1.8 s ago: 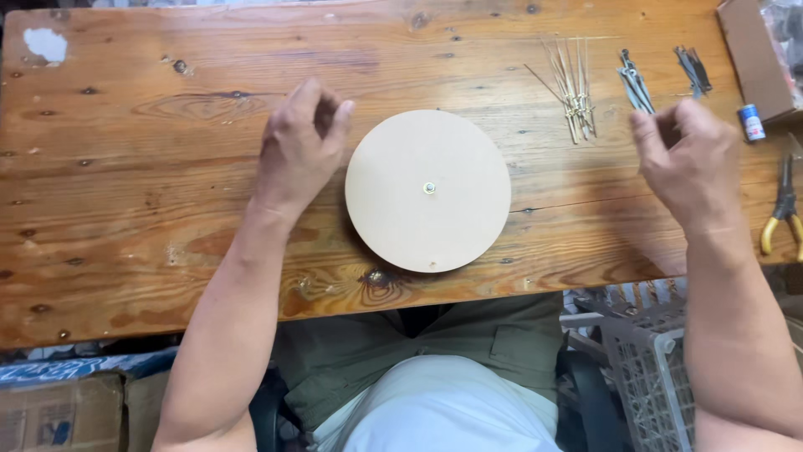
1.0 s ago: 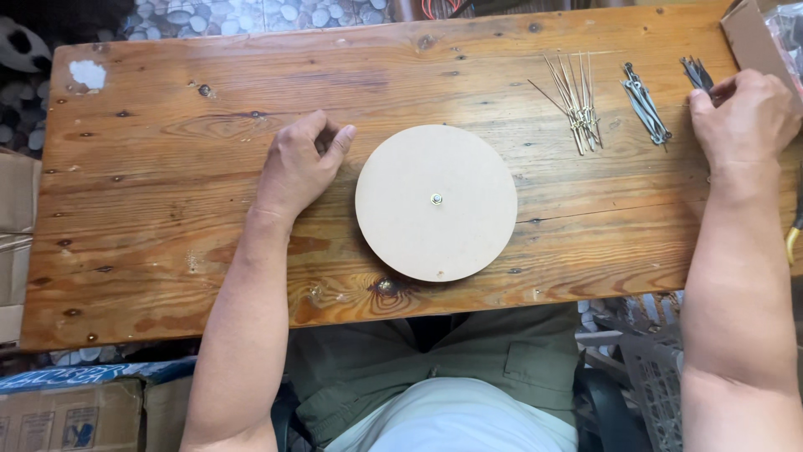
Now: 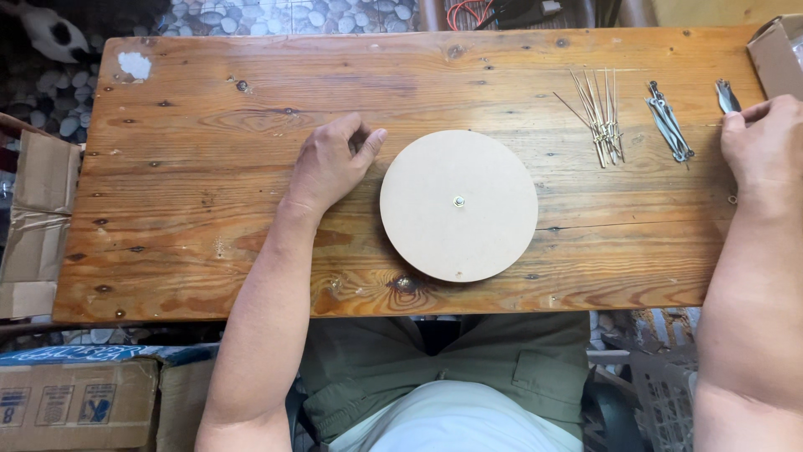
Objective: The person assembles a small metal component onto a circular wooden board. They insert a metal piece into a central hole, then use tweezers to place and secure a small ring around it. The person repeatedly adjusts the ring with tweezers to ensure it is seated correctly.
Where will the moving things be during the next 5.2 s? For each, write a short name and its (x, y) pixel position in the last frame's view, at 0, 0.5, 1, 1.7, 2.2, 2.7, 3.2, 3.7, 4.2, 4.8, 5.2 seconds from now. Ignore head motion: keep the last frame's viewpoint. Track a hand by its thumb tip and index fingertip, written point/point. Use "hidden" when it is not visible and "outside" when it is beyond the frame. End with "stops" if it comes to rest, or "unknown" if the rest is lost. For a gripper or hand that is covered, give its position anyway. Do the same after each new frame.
black clock hand: hidden hidden hidden (616, 84) (475, 141) (483, 142) (486, 136) (484, 143) (479, 154) stops
left hand: (382, 135)/(364, 148) (383, 136)/(365, 148) (383, 136)/(365, 149) (393, 123)/(384, 133) (452, 137)/(454, 133) (463, 157)/(462, 159) (470, 154)/(469, 159) (462, 148)/(470, 117) (463, 155)/(467, 148) (457, 160)/(462, 153) (454, 160)/(458, 153)
right hand: (730, 112)/(742, 121) (729, 112)/(745, 116) (739, 109)/(745, 105) (632, 93)/(629, 87) (503, 142)/(493, 124) (504, 134)/(507, 112) (488, 142)/(491, 131) (487, 146)/(479, 139) (485, 152)/(473, 138) (478, 158)/(479, 140) (481, 156)/(480, 138)

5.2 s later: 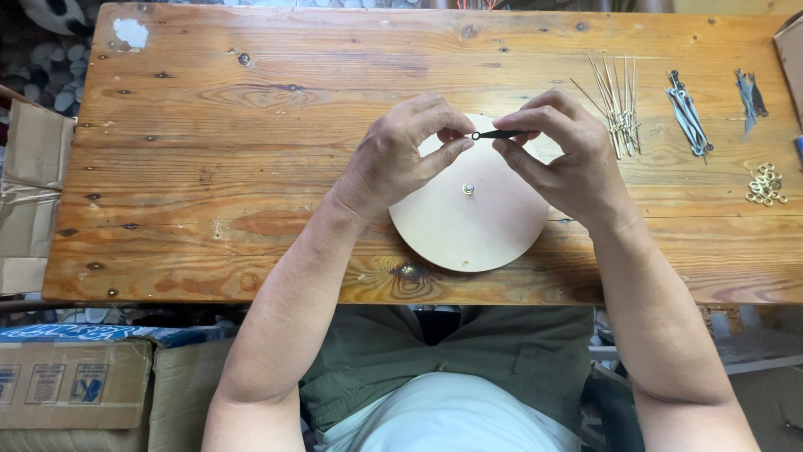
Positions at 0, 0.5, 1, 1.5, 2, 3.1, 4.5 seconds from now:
left hand: (468, 142)/(474, 135) (466, 139)/(475, 138) (464, 140)/(468, 140) (462, 132)/(458, 137) (464, 130)/(459, 135) stops
right hand: (496, 139)/(497, 120) (496, 139)/(496, 123) (494, 142)/(493, 134) (508, 132)/(523, 120) (503, 129)/(524, 123) (501, 124)/(523, 124) (512, 118)/(527, 124)

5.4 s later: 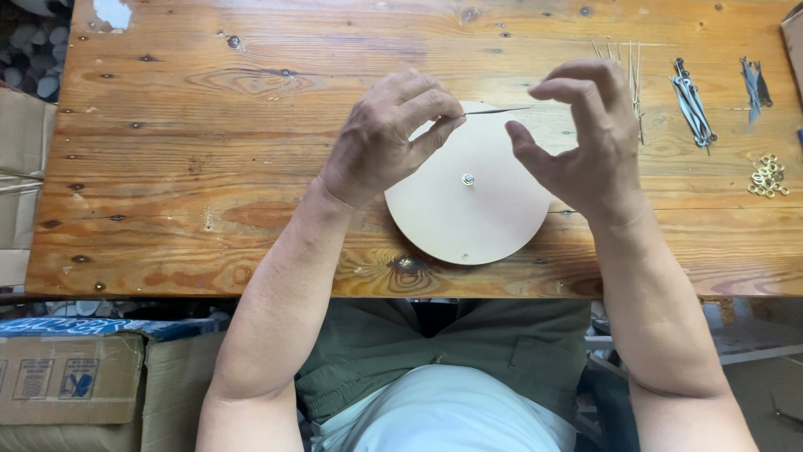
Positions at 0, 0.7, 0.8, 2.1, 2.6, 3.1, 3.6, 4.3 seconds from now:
black clock hand: (491, 112) (486, 120) (488, 120) (491, 124) (493, 126) (500, 130) (499, 143) (493, 171)
left hand: (463, 114)/(455, 120) (477, 122)/(455, 121) (477, 118)/(458, 120) (475, 123)/(469, 124) (477, 135)/(467, 128) (478, 136)/(469, 131) (458, 147)/(456, 138) (454, 167)/(453, 161)
right hand: (508, 119)/(538, 91) (493, 114)/(509, 118) (494, 113)/(513, 119) (495, 123)/(495, 116) (497, 127)/(497, 123) (489, 130)/(495, 126) (494, 147)/(494, 137) (485, 183)/(485, 167)

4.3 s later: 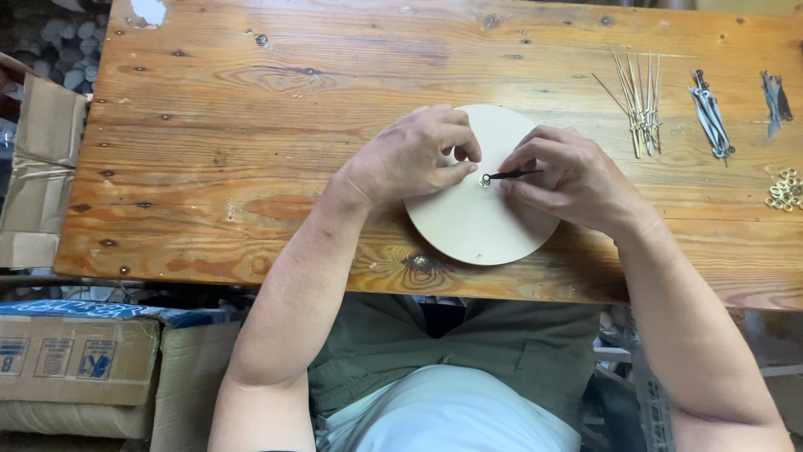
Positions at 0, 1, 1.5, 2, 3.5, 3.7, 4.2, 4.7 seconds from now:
left hand: (472, 169)/(472, 163) (482, 180)/(478, 177) (482, 181)/(476, 178) (481, 181)/(477, 179) (479, 181)/(473, 179) stops

